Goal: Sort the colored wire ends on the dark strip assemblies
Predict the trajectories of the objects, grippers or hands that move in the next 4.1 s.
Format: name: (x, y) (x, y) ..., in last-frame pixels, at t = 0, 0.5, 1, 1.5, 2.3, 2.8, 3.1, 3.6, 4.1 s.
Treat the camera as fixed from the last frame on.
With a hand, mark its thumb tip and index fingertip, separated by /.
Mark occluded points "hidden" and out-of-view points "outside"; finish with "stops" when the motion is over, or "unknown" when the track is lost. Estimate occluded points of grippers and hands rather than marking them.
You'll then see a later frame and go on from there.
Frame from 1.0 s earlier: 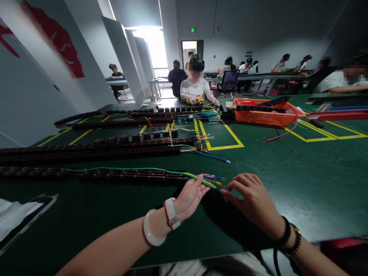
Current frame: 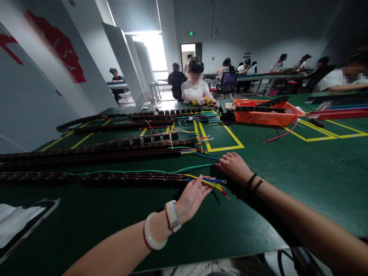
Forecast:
long dark strip assembly with green wire: (95, 179) (98, 178) (98, 178) (101, 177) (99, 177) (98, 177) (99, 177) (98, 177) (102, 177)
left hand: (202, 175)/(208, 177) (203, 175)/(208, 175) (202, 174)/(208, 175) (203, 174)/(209, 176) (203, 175)/(208, 174) (201, 172)/(209, 178) (202, 175)/(209, 180) (202, 175)/(209, 180) (207, 176)/(216, 193)
right hand: (217, 164)/(223, 165) (220, 170)/(226, 172) (222, 194)/(227, 191) (218, 171)/(225, 174) (217, 191)/(223, 187) (218, 174)/(225, 178) (215, 180)/(223, 183) (215, 199)/(225, 193) (216, 179)/(225, 186)

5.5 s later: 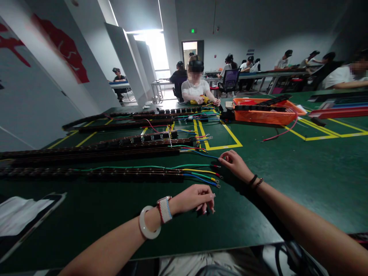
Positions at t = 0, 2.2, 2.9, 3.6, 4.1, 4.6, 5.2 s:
long dark strip assembly with green wire: (95, 176) (110, 160) (112, 148) (105, 149) (100, 149) stops
long dark strip assembly with blue lead: (93, 157) (93, 157) (114, 141) (105, 143) (100, 145) stops
short dark strip assembly: (139, 138) (139, 138) (139, 138) (151, 126) (139, 117) (125, 130) (140, 166)
right hand: (219, 159)/(221, 160) (175, 160)/(180, 144) (173, 153)/(180, 139) (180, 124)/(183, 121) (175, 105)/(177, 105) (168, 113)/(167, 114) (186, 166)/(190, 163)

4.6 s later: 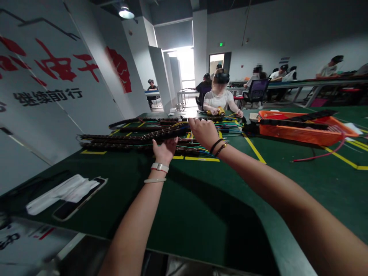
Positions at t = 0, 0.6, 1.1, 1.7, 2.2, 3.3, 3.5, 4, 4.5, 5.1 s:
short dark strip assembly: (158, 136) (166, 169) (166, 175) (168, 172) (167, 172) (164, 169) stops
left hand: (153, 139)/(169, 135) (161, 169)/(169, 168) (185, 207)/(199, 206) (240, 205)/(247, 218) (228, 197)/(235, 208) (213, 177)/(217, 179) (212, 177)/(218, 180) (209, 174)/(212, 175) stops
right hand: (193, 124)/(192, 125) (204, 174)/(207, 173) (203, 184)/(206, 186) (204, 185)/(208, 188) (208, 185)/(211, 187) (210, 175)/(211, 178) (208, 178)/(212, 181) (210, 177)/(211, 179) (211, 186)/(206, 177) (219, 188)/(217, 183)

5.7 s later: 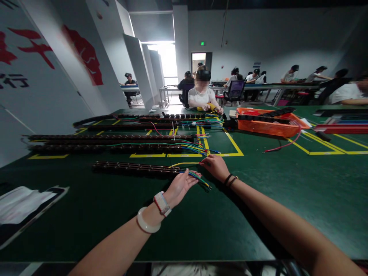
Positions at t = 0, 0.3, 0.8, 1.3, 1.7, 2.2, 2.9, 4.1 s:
left hand: (190, 170)/(195, 173) (190, 169)/(195, 172) (190, 170)/(195, 171) (190, 169)/(196, 175) (189, 168)/(193, 171) (190, 170)/(193, 171) (195, 173)/(199, 181) (205, 184)/(198, 193)
right hand: (201, 165)/(202, 165) (201, 166)/(202, 164) (201, 182)/(208, 182) (202, 168)/(208, 172) (199, 167)/(205, 170) (202, 173)/(208, 175) (202, 173)/(207, 175) (199, 160)/(199, 162)

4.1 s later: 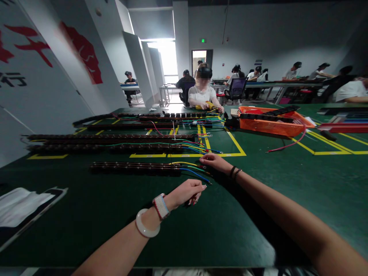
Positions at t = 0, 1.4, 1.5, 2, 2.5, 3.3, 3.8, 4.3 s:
left hand: (207, 186)/(200, 195) (193, 169)/(194, 172) (193, 169)/(194, 171) (191, 168)/(196, 172) (190, 167)/(195, 172) (190, 170)/(194, 172) (191, 169)/(198, 173) (192, 169)/(199, 173)
right hand: (201, 161)/(200, 162) (193, 179)/(187, 172) (194, 181)/(187, 173) (203, 190)/(201, 179) (201, 175)/(204, 175) (203, 164)/(204, 166) (200, 170)/(206, 174) (200, 171)/(205, 173)

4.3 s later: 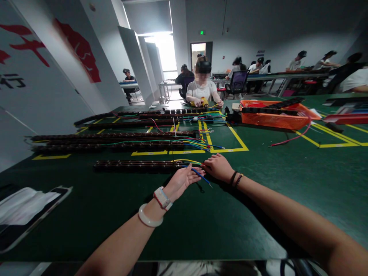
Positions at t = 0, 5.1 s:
right hand: (202, 167)/(207, 169) (210, 162)/(209, 165)

